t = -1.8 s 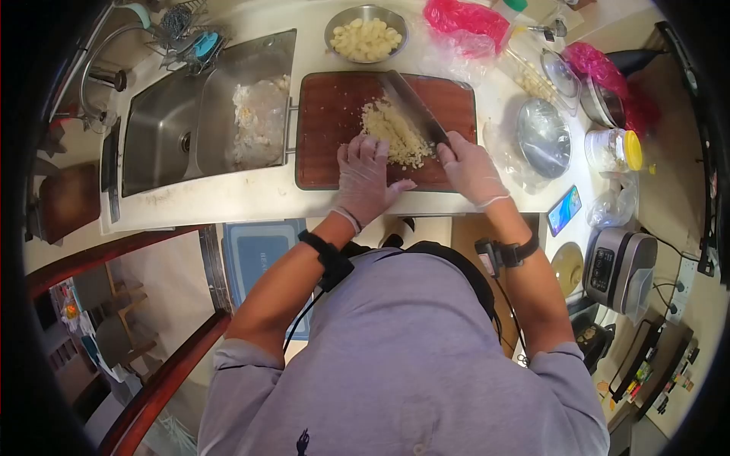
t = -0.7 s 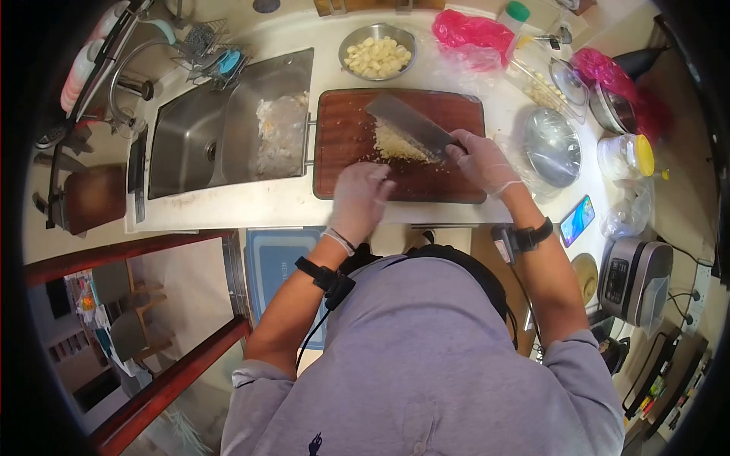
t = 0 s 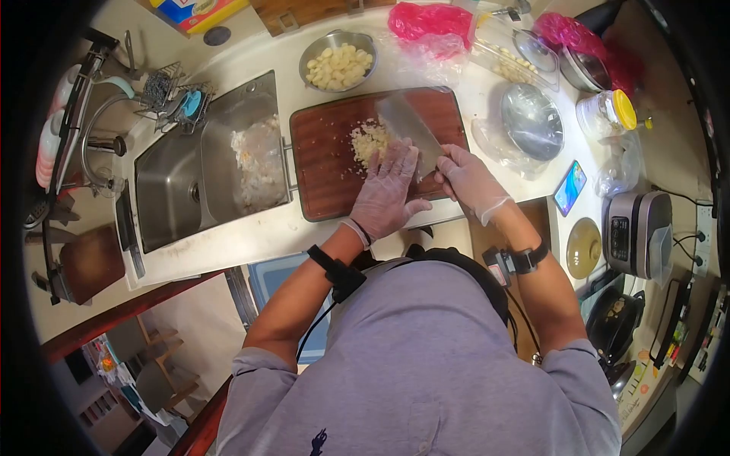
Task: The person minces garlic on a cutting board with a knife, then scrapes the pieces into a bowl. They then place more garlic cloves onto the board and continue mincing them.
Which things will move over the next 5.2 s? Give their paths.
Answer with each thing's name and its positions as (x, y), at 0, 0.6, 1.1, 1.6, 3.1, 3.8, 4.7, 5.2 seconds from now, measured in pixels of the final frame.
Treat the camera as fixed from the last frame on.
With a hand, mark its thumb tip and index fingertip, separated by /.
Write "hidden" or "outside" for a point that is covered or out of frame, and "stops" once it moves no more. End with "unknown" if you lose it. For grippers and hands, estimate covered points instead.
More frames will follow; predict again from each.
steel cleaver: (413, 133) (417, 120) (391, 146) (451, 165) (403, 140) (387, 143) (369, 146) (380, 141)
pile of minced garlic: (371, 144) (384, 148) (360, 146) (388, 149) (383, 155) (375, 155) stops
left hand: (428, 206)/(410, 147) (360, 155)/(355, 135) (332, 144)/(388, 153) (354, 145)/(367, 139) (387, 181)/(357, 133) (378, 173)/(351, 135) (352, 170)/(337, 148) (355, 172)/(350, 145)
right hand: (440, 160)/(430, 158) (451, 152)/(443, 136) (425, 173)/(418, 153) (479, 202)/(474, 185) (428, 172)/(430, 160) (414, 172)/(417, 160) (397, 175)/(398, 161) (405, 172)/(408, 159)

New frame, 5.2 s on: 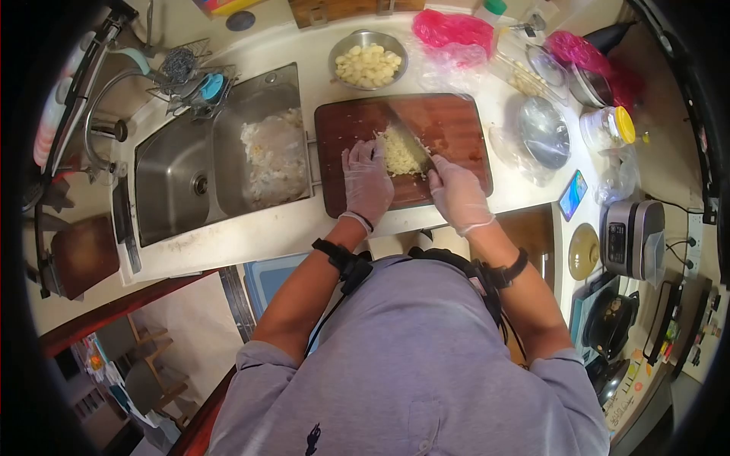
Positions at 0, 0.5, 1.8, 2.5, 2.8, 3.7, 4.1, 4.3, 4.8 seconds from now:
steel cleaver: (412, 141) (405, 144) (444, 139) (433, 135) (420, 136) (427, 138) (422, 133) (417, 137) (416, 138)
pile of minced garlic: (400, 153) (401, 151) (422, 157) (404, 151) stops
left hand: (380, 170)/(377, 143) (362, 154)/(352, 131) (426, 164)/(409, 127) (402, 180)/(382, 140) stops
right hand: (435, 172)/(437, 161) (426, 175)/(427, 163) (463, 175)/(465, 162) (446, 174)/(450, 163) (439, 174)/(442, 161) (445, 173)/(449, 158) (440, 173)/(442, 158) stops

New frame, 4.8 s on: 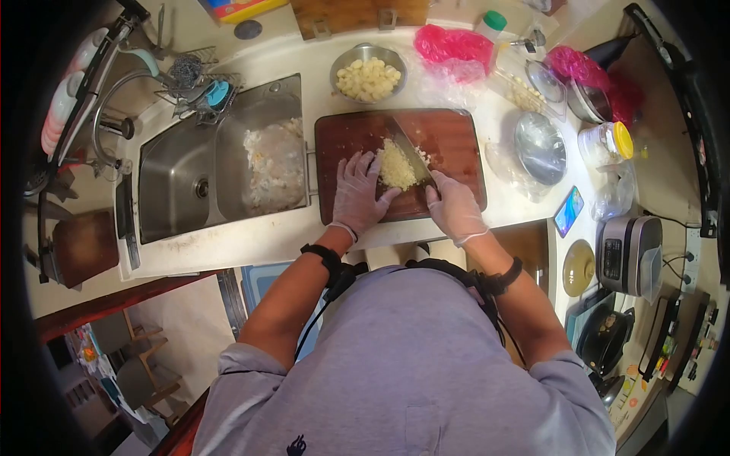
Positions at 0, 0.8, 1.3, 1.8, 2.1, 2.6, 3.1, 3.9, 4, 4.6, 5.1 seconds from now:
steel cleaver: (411, 152) (411, 153) (406, 152) (404, 152) (402, 153) (398, 154) (403, 151) (395, 161) (397, 161) (388, 164) (398, 158)
left hand: (396, 190)/(376, 153) (396, 190)/(372, 159) (395, 191)/(374, 164) (390, 189)/(374, 175) (391, 190)/(375, 179) (386, 189)/(377, 181) (385, 187)/(379, 180) (365, 172)/(362, 166) (370, 176)/(369, 169) (351, 172)/(350, 160) (365, 177)/(369, 164)
right hand: (431, 188)/(434, 173) (433, 188)/(436, 173) (427, 191)/(428, 175) (426, 189)/(428, 173) (424, 192)/(425, 176) (420, 194)/(421, 176) (422, 190)/(425, 175) (416, 195)/(418, 184) (420, 195)/(421, 184) (409, 198)/(409, 186) (418, 195)/(419, 187)

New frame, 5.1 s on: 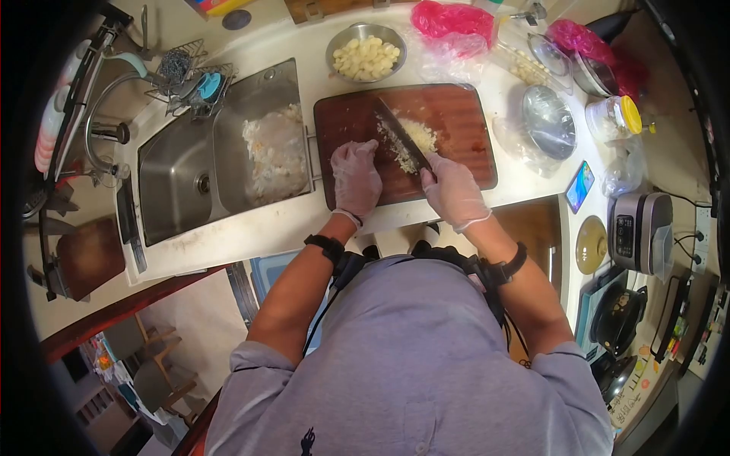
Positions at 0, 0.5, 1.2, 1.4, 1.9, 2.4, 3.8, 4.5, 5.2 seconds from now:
steel cleaver: (403, 137) (406, 135) (414, 134) (410, 138) (413, 133) (406, 136) (409, 128) (412, 130) (422, 123)
left hand: (370, 158)/(373, 145) (374, 153)/(371, 136) (396, 168)/(391, 143) (401, 171)/(387, 146) (413, 172)/(387, 146) (400, 176)/(378, 158) (386, 166)/(384, 155) (413, 177)/(395, 161) (393, 166)/(390, 158)
right hand: (426, 174)/(427, 165) (431, 169)/(432, 155) (440, 164)/(439, 152) (438, 165)/(436, 153) (441, 164)/(439, 152) (432, 168)/(432, 156) (435, 162)/(433, 151) (437, 164)/(434, 152) (449, 159)/(448, 145)

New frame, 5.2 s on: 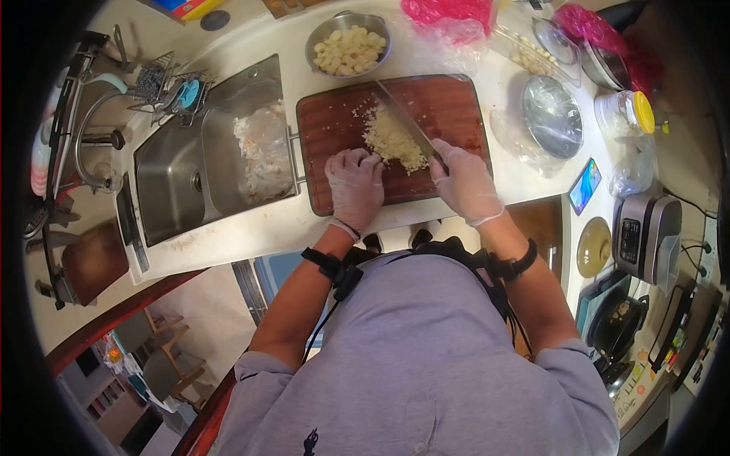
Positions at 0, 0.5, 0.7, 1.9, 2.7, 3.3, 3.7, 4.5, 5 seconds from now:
steel cleaver: (407, 122) (401, 126) (400, 129) (395, 128) (397, 124) (390, 128) (388, 134) (379, 137) (391, 133)
left hand: (379, 167)/(375, 158) (382, 167)/(376, 161) (396, 176)/(380, 160) (389, 164)/(373, 152) (374, 161)/(368, 151) (371, 166)/(364, 158) (373, 166)/(365, 159) (365, 166)/(357, 160) (374, 167)/(364, 154)
right hand: (435, 161)/(436, 144) (429, 162)/(428, 147) (431, 161)/(429, 145) (423, 164)/(424, 145) (426, 164)/(426, 145) (419, 167)/(419, 149) (416, 168)/(416, 152) (411, 169)/(410, 155) (421, 165)/(420, 152)

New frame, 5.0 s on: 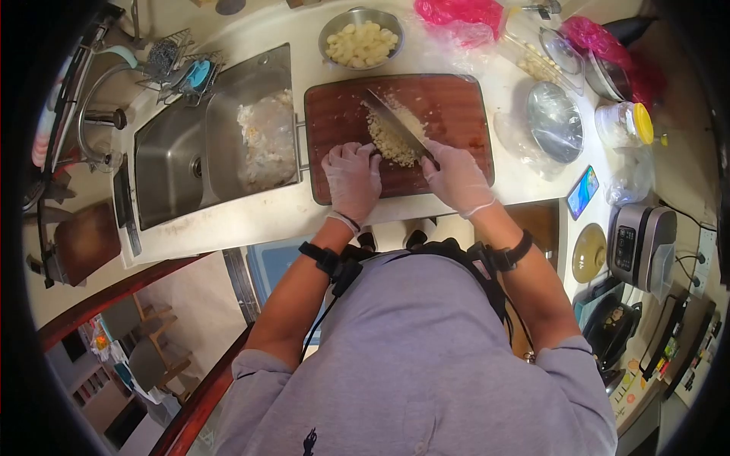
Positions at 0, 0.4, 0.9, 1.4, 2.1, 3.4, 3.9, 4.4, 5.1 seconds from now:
steel cleaver: (398, 125) (431, 108) (421, 108) (421, 115) (432, 110) (440, 115) (409, 100) (457, 127) (428, 133)
pile of minced garlic: (396, 132) (396, 132) (396, 128) (384, 122) (397, 133) (401, 131) (397, 136) (398, 141) (407, 141)
left hand: (378, 159)/(370, 146) (420, 172)/(391, 130) (406, 169)/(388, 135) (438, 195)/(420, 136) (362, 126)/(366, 112) (392, 155)/(388, 129) (369, 158)/(371, 137) (361, 133)/(354, 108) (412, 161)/(390, 113)
right hand: (427, 159)/(426, 146) (458, 143)/(458, 129) (444, 144)/(440, 139) (448, 141)/(434, 139) (468, 145)/(455, 131) (472, 151)/(468, 135) (458, 119)/(442, 103) (484, 165)/(483, 153) (441, 179)/(450, 165)

